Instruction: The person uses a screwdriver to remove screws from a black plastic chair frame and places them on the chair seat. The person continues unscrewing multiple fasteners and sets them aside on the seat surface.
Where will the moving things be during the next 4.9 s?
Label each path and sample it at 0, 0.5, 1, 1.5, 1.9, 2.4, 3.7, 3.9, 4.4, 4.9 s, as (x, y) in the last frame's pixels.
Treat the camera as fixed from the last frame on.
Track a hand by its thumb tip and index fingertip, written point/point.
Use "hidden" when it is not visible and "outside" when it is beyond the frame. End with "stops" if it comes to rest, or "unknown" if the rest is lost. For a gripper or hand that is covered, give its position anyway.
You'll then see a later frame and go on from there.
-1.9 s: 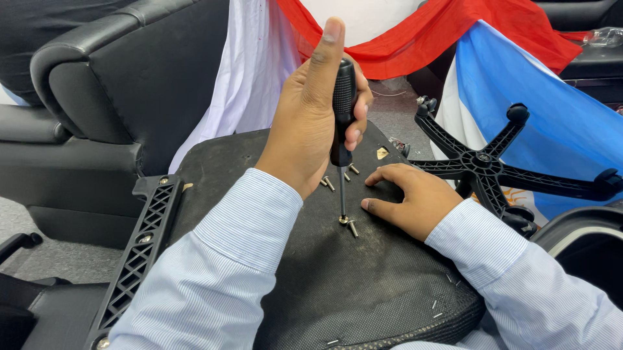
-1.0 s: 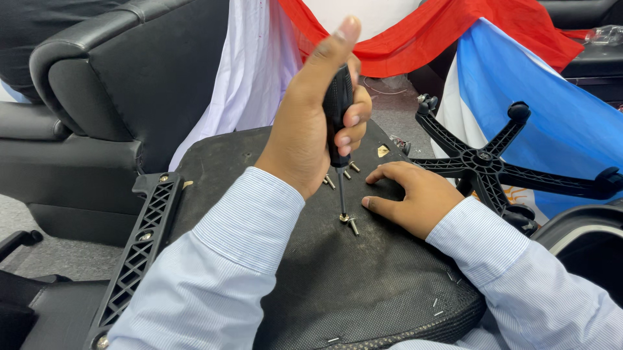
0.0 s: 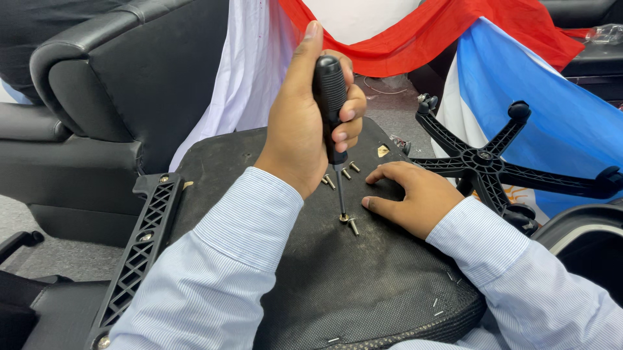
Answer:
left hand: (305, 24)/(344, 83) (325, 23)/(363, 90) (322, 26)/(357, 93) (318, 22)/(352, 88) (328, 27)/(356, 90) (326, 25)/(353, 92) (321, 24)/(359, 67) (321, 32)/(358, 71) (339, 33)/(356, 77) (310, 32)/(351, 81)

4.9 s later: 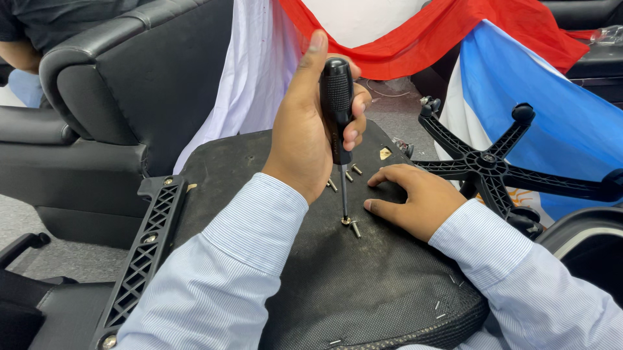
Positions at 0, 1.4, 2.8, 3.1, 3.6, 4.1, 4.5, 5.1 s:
left hand: (310, 37)/(351, 85) (324, 37)/(344, 81) (303, 44)/(351, 90) (300, 36)/(348, 93) (311, 39)/(352, 89) (309, 41)/(358, 84) (317, 42)/(354, 81) (322, 45)/(372, 90)

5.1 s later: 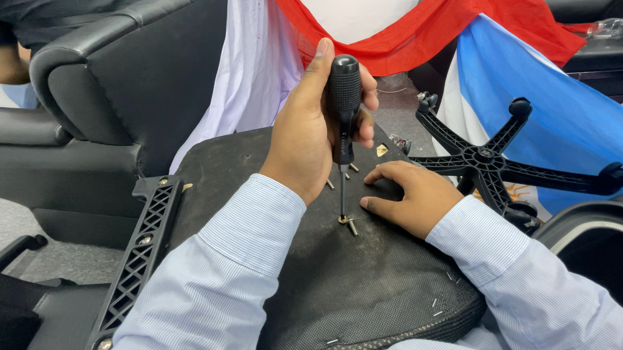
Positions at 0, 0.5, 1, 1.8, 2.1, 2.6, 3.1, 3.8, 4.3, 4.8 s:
left hand: (316, 43)/(368, 89) (309, 44)/(353, 98) (310, 42)/(345, 90) (301, 44)/(350, 88) (308, 44)/(342, 94) (302, 41)/(348, 95) (305, 45)/(352, 85) (316, 43)/(359, 88) (310, 42)/(360, 87) (313, 39)/(352, 93)

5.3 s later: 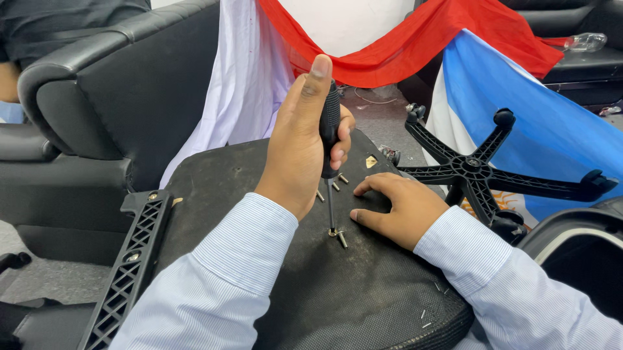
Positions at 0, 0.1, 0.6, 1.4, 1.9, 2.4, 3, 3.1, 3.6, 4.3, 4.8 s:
black-handled screwdriver: (329, 152) (327, 152) (322, 150) (324, 149) (325, 149) (318, 150) stops
left hand: (316, 51)/(334, 102) (308, 52)/(335, 103) (291, 63)/(327, 101) (296, 67)/(333, 101) (301, 66)/(328, 104) (287, 64)/(327, 112) (279, 63)/(320, 100) (282, 65)/(318, 98) (280, 64)/(320, 100) (295, 66)/(325, 99) (293, 63)/(325, 100)

